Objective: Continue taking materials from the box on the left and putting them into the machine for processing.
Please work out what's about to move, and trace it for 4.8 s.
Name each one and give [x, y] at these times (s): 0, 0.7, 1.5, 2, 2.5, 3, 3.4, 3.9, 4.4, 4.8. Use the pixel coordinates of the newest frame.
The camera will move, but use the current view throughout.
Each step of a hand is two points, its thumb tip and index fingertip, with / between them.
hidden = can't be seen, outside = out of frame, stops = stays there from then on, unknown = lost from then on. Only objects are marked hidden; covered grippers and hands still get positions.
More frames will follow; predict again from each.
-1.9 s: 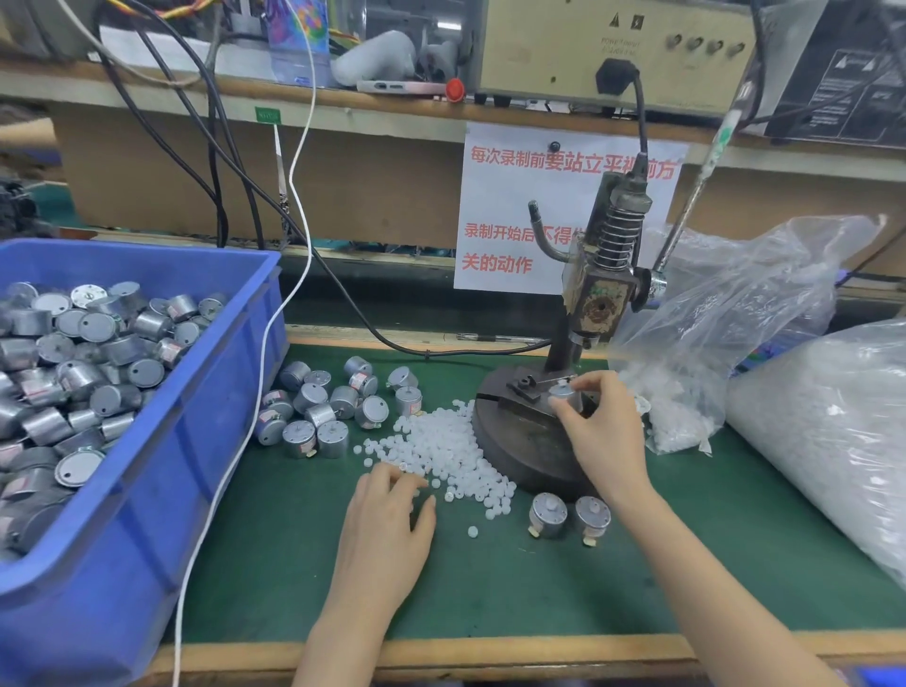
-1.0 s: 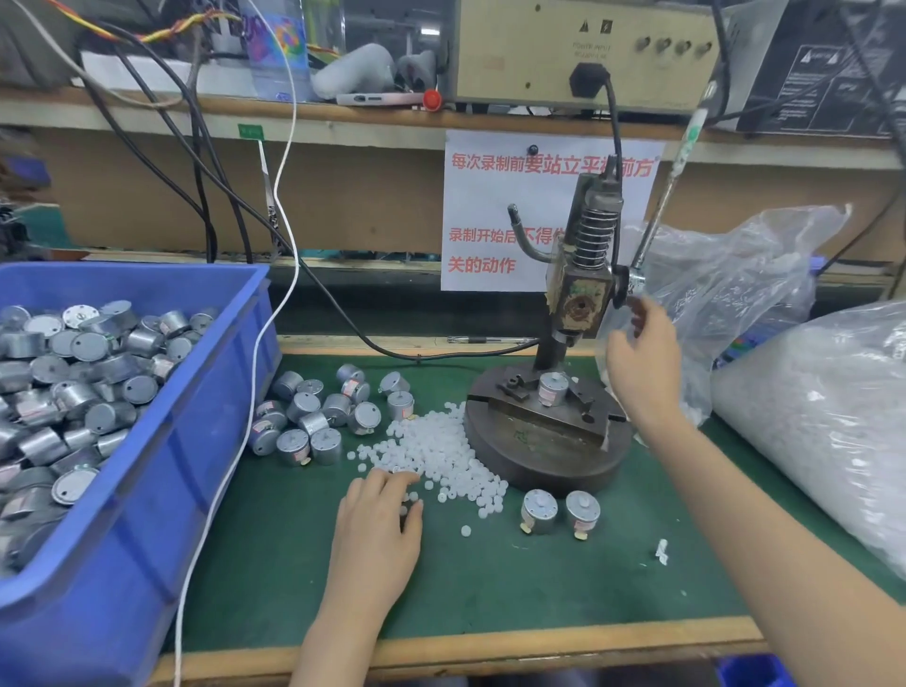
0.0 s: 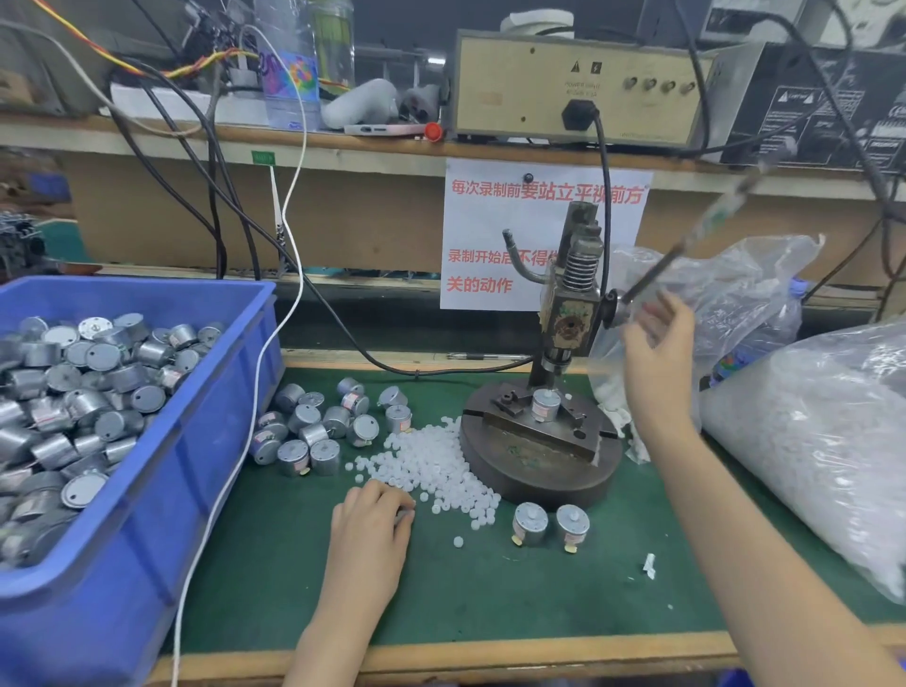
small silver motor: [545, 405] [576, 428] [608, 523] stops
small silver motor: [364, 431] [364, 431] [364, 431] [362, 428] [374, 421] [435, 488] [425, 516] [424, 519] [430, 511] [434, 504]
left hand: [409, 499]/[414, 498] [405, 501]/[404, 505] [431, 514]/[431, 504] [422, 506]/[419, 506] [417, 503]/[408, 503] [402, 500]/[405, 500] [395, 499]/[399, 501] [391, 498]/[398, 496] [381, 496]/[394, 491] [381, 499]/[393, 496]
right hand: [623, 328]/[647, 289] [558, 433]/[569, 416] [508, 522]/[495, 503] [365, 430]/[364, 402] [368, 427]/[369, 400] [432, 479]/[428, 440] [423, 503]/[410, 462] [420, 508]/[409, 464] [411, 518]/[403, 470] [405, 526]/[397, 474]

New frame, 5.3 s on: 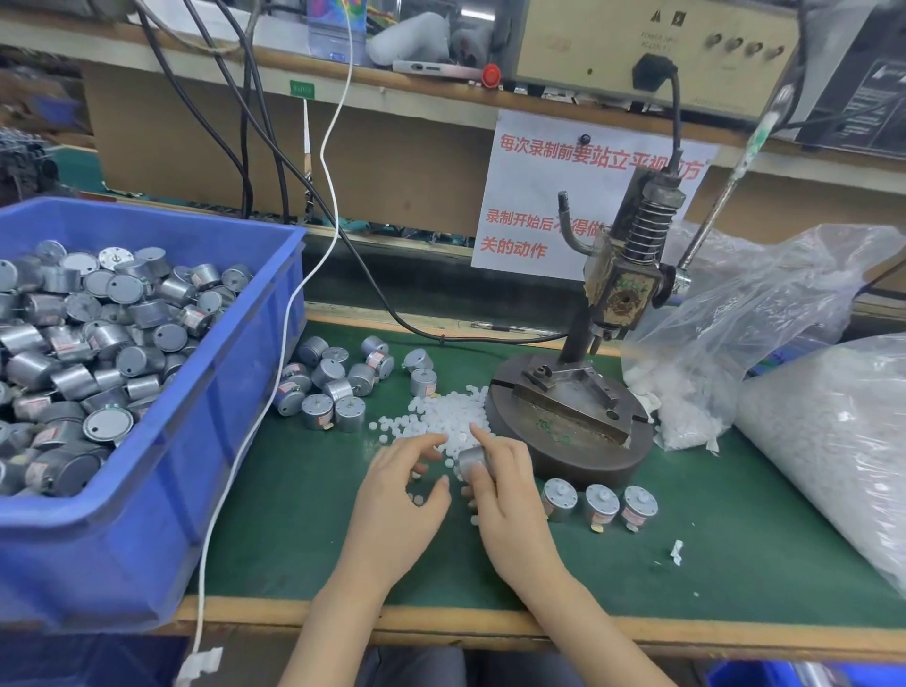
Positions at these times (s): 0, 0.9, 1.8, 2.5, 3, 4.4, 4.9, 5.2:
small silver motor: [473, 463] [466, 460] [590, 391] [584, 377] [582, 381] [582, 381] [586, 387] [653, 427]
left hand: [443, 479]/[456, 439] [442, 489]/[463, 439] [435, 479]/[431, 463] [420, 470]/[423, 462] [424, 465]/[424, 445] [413, 466]/[424, 463] [423, 480]/[431, 472] [430, 476]/[438, 471]
right hand: [473, 460]/[463, 422] [444, 481]/[460, 435] [565, 388]/[583, 384] [562, 377]/[589, 359] [669, 302]/[672, 274] [659, 354]/[655, 329] [570, 381]/[582, 363] [624, 423]/[635, 404]

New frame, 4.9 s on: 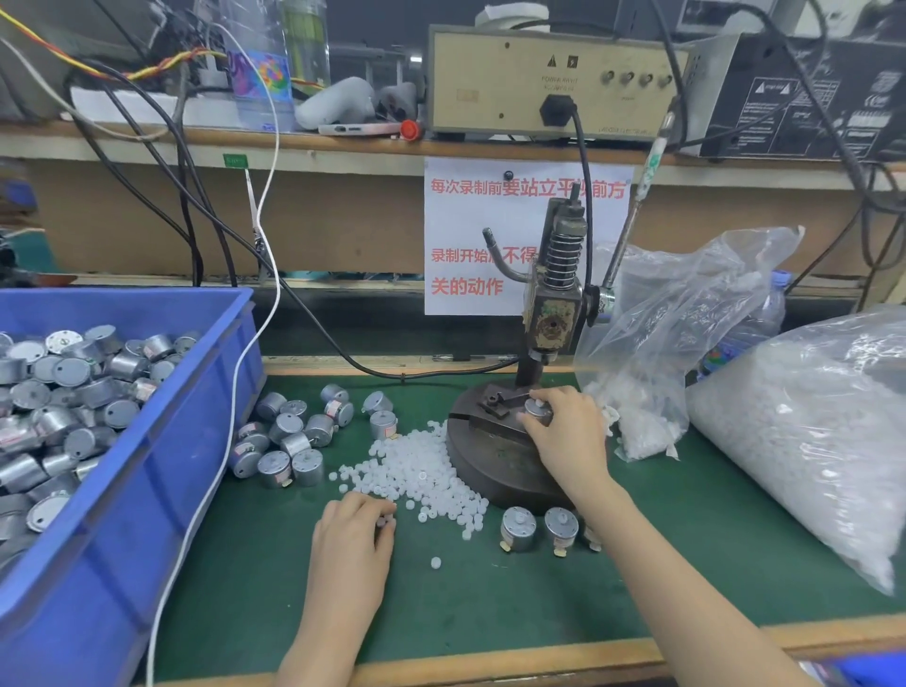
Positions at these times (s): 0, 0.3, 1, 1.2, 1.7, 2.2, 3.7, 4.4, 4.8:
small silver motor: [537, 411] [601, 443] [640, 519] stops
small silver motor: [384, 424] [384, 424] [384, 424] [384, 424] [381, 423] [404, 447] [417, 508] [412, 512] [399, 520]
left hand: [385, 526]/[393, 517] [390, 521]/[399, 514] [397, 516]/[407, 509] [403, 521]/[412, 515] [410, 513]/[417, 517] [398, 506]/[407, 509] [386, 509]/[401, 506] [388, 510]/[402, 507] [372, 507]/[395, 498]
right hand: [522, 406]/[533, 387] [575, 442]/[585, 422] [547, 473]/[537, 437] [430, 455]/[421, 426] [367, 430]/[389, 416] [381, 450]/[408, 433] [411, 504]/[414, 467] [404, 507]/[406, 462] [394, 522]/[392, 473]

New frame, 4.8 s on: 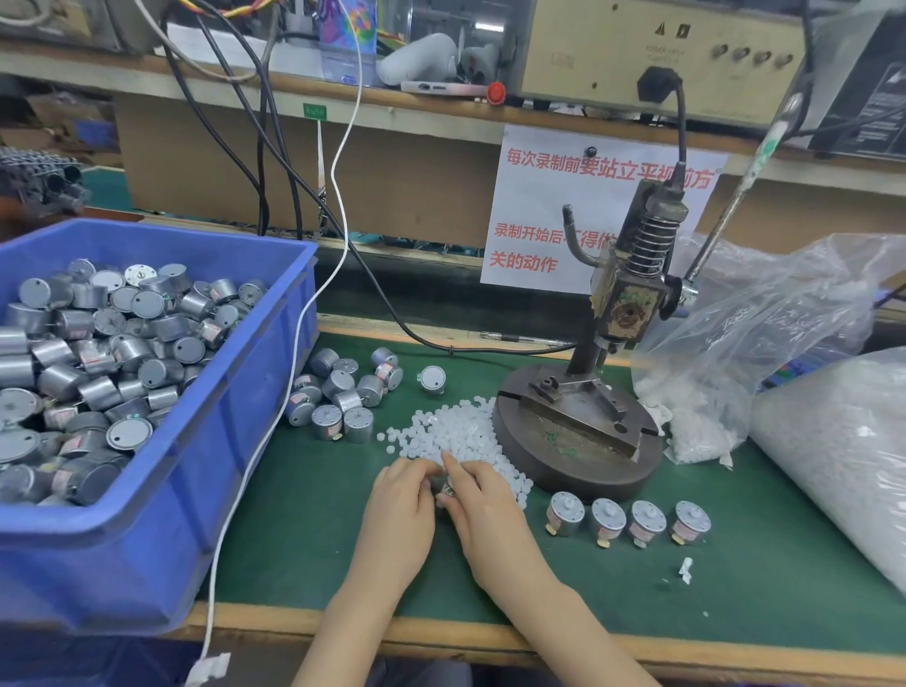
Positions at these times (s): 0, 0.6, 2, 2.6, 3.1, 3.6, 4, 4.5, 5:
small silver motor: [447, 487] [442, 488] [496, 445] [598, 392] [590, 389] [589, 393] stops
metal press lever: [742, 193] [742, 193] [742, 193] [742, 193] [742, 193] [745, 187] [775, 222] [741, 196] [741, 196]
left hand: [419, 471]/[441, 466] [414, 479]/[440, 473] [462, 484]/[455, 440] [450, 480]/[452, 445] [443, 482]/[451, 476] [464, 490]/[469, 481] [460, 491]/[467, 487] [461, 495]/[466, 489] [503, 524]/[483, 488]
right hand: [440, 488]/[441, 441] [434, 487]/[436, 439] [468, 447]/[484, 429] [580, 390]/[595, 376] [568, 386]/[591, 366] [694, 268]/[730, 224] [725, 240]/[735, 228] [684, 323]/[708, 289] [578, 397]/[588, 382]

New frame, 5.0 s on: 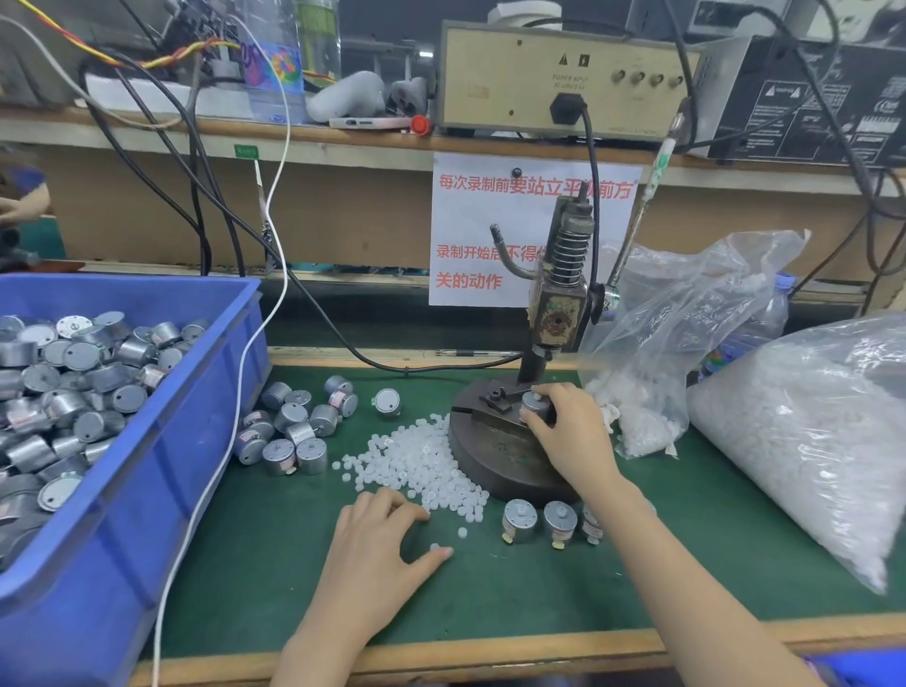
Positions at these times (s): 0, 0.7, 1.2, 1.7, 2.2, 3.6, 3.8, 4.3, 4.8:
small silver motor: [537, 405] [679, 497] [675, 509] stops
small silver motor: [386, 402] [386, 402] [386, 402] [384, 402] [388, 405] [416, 507] [413, 508] [403, 512] [442, 478]
left hand: [458, 540]/[439, 505] [436, 535]/[432, 529] [420, 519]/[420, 514] [408, 504]/[411, 503] [428, 510]/[421, 502] [387, 497]/[400, 504] stops
right hand: [526, 405]/[535, 390] [667, 501]/[672, 477] [574, 465]/[557, 427] [375, 407]/[395, 382] [379, 405]/[391, 390] [407, 508]/[405, 458] [404, 511]/[402, 458] [395, 538]/[400, 484] [429, 489]/[441, 466]

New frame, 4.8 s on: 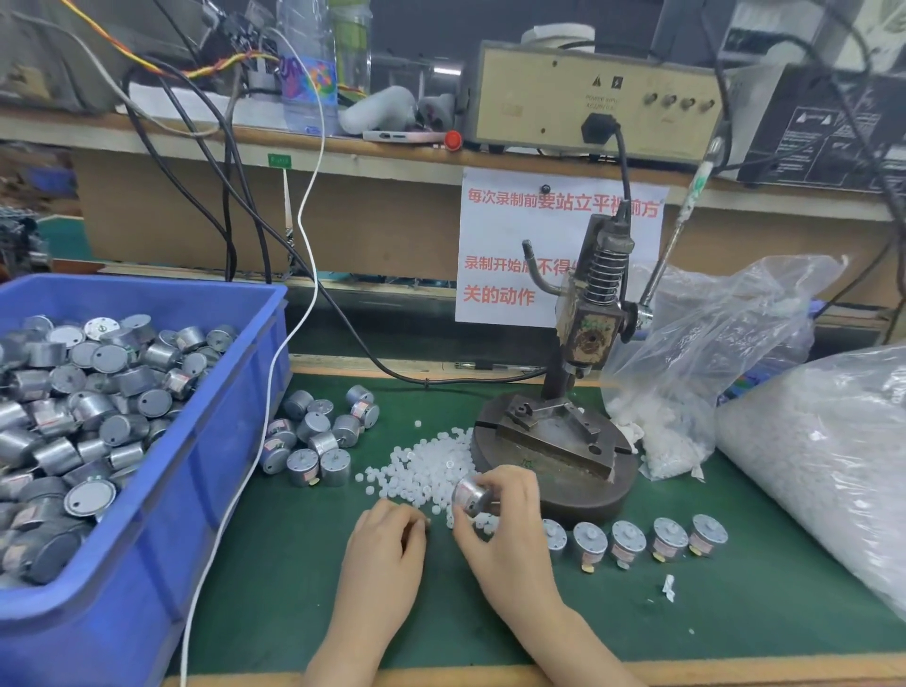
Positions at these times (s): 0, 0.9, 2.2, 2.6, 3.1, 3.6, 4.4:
small silver motor: [471, 494] [565, 417] [562, 418] [562, 418] [562, 418] [560, 416] [566, 572]
metal press lever: [678, 227] [678, 227] [678, 227] [700, 235] [682, 228] stops
left hand: [416, 514]/[430, 523] [417, 511]/[427, 521] [415, 517]/[428, 532] [414, 515]/[429, 527] [415, 518]/[426, 531] [453, 537]/[442, 524] [418, 527]/[436, 526]
right hand: [457, 505]/[470, 482] [558, 404]/[564, 406] [666, 327]/[677, 292] [664, 251]/[680, 224] [658, 352]/[679, 322] [550, 412]/[564, 397] [549, 593]/[553, 551]

